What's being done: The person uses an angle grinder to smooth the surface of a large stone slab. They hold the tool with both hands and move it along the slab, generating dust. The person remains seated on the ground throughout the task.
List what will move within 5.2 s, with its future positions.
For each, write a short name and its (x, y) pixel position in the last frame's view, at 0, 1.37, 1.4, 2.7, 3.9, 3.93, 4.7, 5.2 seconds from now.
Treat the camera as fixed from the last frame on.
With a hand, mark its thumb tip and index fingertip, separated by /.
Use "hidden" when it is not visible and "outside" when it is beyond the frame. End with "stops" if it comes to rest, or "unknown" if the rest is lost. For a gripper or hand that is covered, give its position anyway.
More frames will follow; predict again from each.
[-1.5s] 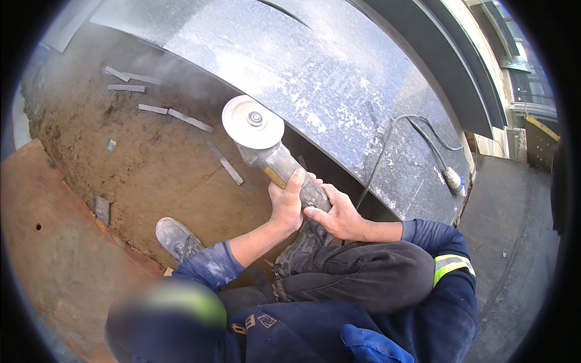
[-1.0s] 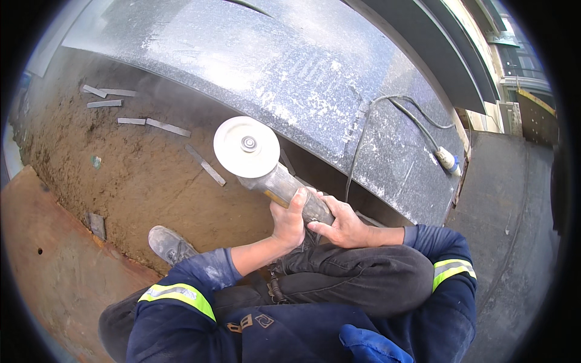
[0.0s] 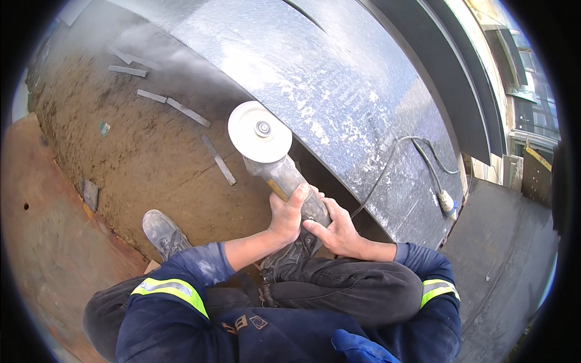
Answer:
corded angle grinder: (279, 171) (283, 175) (284, 178) (283, 172) (287, 179) (290, 181) (291, 181) (283, 168)
left hand: (303, 186)/(308, 186) (304, 189)/(307, 188) (306, 192)/(309, 191) (305, 186)/(309, 186) (310, 193)/(311, 191) (312, 196)/(313, 194) (314, 195)/(317, 195) (307, 181)/(309, 182)
right hand: (305, 225)/(312, 199) (306, 230)/(312, 206) (307, 233)/(314, 208) (309, 225)/(315, 199) (311, 233)/(317, 206) (312, 235)/(318, 208) (315, 233)/(321, 207) (309, 222)/(315, 198)

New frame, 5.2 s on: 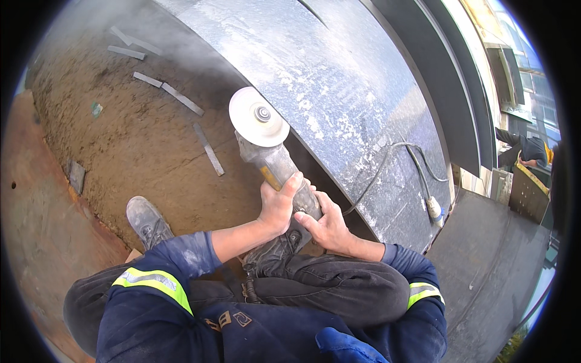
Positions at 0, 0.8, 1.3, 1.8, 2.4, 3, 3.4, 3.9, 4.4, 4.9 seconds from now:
corded angle grinder: (274, 161) (285, 178) (291, 191) (286, 181) (280, 171) (276, 159) (285, 181) (293, 200) (289, 189) (283, 176)
left hand: (297, 175)/(299, 176) (307, 193)/(307, 194) (314, 208)/(317, 210) (309, 197)/(312, 199) (304, 186)/(305, 187) (299, 174)/(300, 176) (309, 197)/(309, 196) (317, 216)/(320, 217) (313, 205)/(316, 205) (308, 192)/(311, 193)
right hand: (297, 217)/(304, 193) (303, 233)/(310, 209) (310, 245)/(315, 217) (306, 235)/(313, 208) (302, 227)/(308, 201) (297, 218)/(304, 193) (306, 236)/(311, 211) (313, 251)/(320, 221) (310, 241)/(315, 212) (306, 231)/(311, 207)

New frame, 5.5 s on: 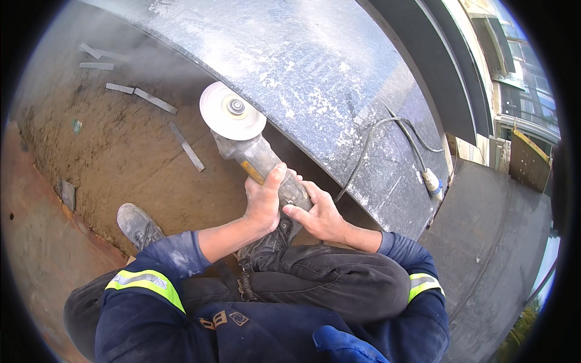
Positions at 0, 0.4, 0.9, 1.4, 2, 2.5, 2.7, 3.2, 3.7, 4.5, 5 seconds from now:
corded angle grinder: (257, 152) (276, 184) (273, 179) (263, 163) (262, 160) (278, 188) (276, 183) (268, 170) (259, 160) (177, 66) outside
left hand: (281, 166)/(282, 167) (302, 197)/(306, 197) (302, 193)/(304, 193) (291, 176)/(293, 176) (289, 174)/(292, 176) (306, 202)/(310, 202) (303, 196)/(308, 198) (295, 182)/(300, 184) (286, 174)/(291, 175) (144, 99)/(173, 80) (125, 116)/(147, 122)
right hand: (285, 211)/(290, 185) (304, 235)/(307, 201) (302, 229)/(305, 199) (294, 217)/(298, 191) (293, 217)/(296, 189) (308, 238)/(310, 206) (305, 233)/(307, 203) (297, 221)/(299, 193) (288, 215)/(292, 189) (227, 141)/(234, 106) (305, 63)/(309, 54)

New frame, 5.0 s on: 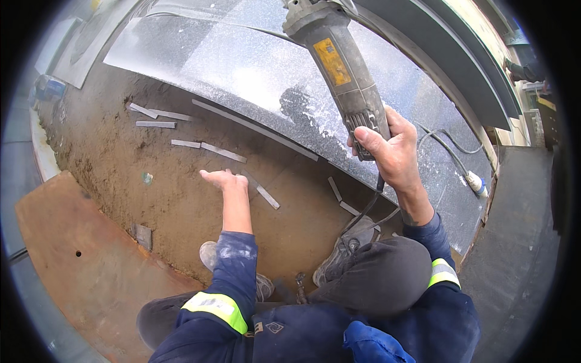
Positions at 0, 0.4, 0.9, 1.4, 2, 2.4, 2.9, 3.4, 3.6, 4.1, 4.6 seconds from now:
corded angle grinder: (330, 54) (309, 34) (314, 272) (338, 317) outside (435, 319) (388, 315) (384, 309) (383, 308) (386, 306) (370, 313)
left hand: (200, 169)/(218, 172) (245, 189)/(248, 190) (355, 287)/(349, 261) (357, 329)/(361, 313) outside/(400, 348) (439, 329)/(433, 308) (397, 322)/(391, 303) (399, 317)/(393, 295) (398, 316)/(392, 295) (401, 318)/(393, 295) (384, 320)/(378, 296)
right hand: (355, 129)/(355, 116) (347, 103)/(350, 96) (382, 354)/(386, 312) outside/(387, 339) (462, 346)/(459, 321) (470, 221)/(473, 212) (461, 209)/(470, 200) (461, 215)/(471, 205) (461, 218)/(470, 207) (459, 216)/(468, 202) (457, 211)/(465, 197)

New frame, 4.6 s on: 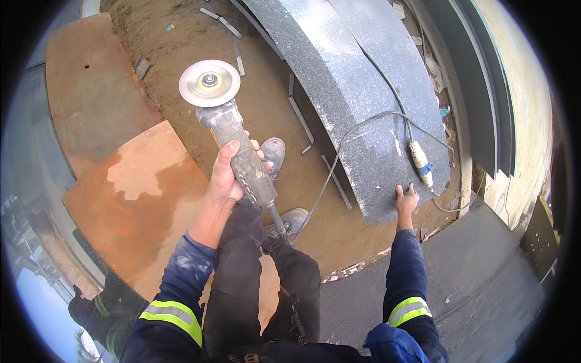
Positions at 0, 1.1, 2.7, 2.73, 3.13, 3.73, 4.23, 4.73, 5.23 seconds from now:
corded angle grinder: (229, 132) (236, 94) (273, 96) (273, 96) (269, 87) (266, 76) (268, 86) (270, 94) (268, 86)
left hand: (233, 141)/(247, 133) (240, 94)/(254, 91) (278, 101)/(287, 104) (278, 101)/(286, 103) (275, 88)/(283, 92) (272, 75)/(282, 84) (274, 87)/(281, 92) (277, 96)/(283, 98) (277, 87)/(282, 90)
right hand: (396, 186)/(412, 182) (397, 160)/(416, 150) (272, 134)/(287, 111) (272, 134)/(286, 112) (267, 124)/(279, 108) (264, 111)/(274, 100) (267, 121)/(273, 117) (271, 130)/(277, 124) (268, 121)/(274, 117)

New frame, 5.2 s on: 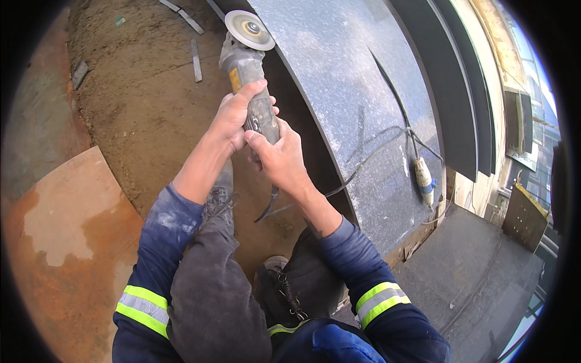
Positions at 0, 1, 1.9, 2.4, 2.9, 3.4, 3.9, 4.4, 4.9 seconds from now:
corded angle grinder: (250, 80) (251, 82) (254, 93) (250, 74) (249, 74) (258, 102) (256, 91) (253, 78) (252, 80)
left hand: (263, 82)/(264, 92) (264, 84)/(264, 94) (267, 96)/(270, 105) (264, 73)/(267, 85) (262, 72)/(264, 84) (274, 108)/(275, 116) (270, 94)/(271, 106) (268, 80)/(269, 89) (267, 81)/(268, 89)
right hand: (249, 133)/(254, 127) (249, 136)/(254, 133) (255, 150)/(259, 146) (249, 123)/(254, 128) (246, 123)/(251, 125) (261, 161)/(266, 157) (256, 149)/(262, 143) (251, 129)/(256, 131) (251, 130)/(255, 131)

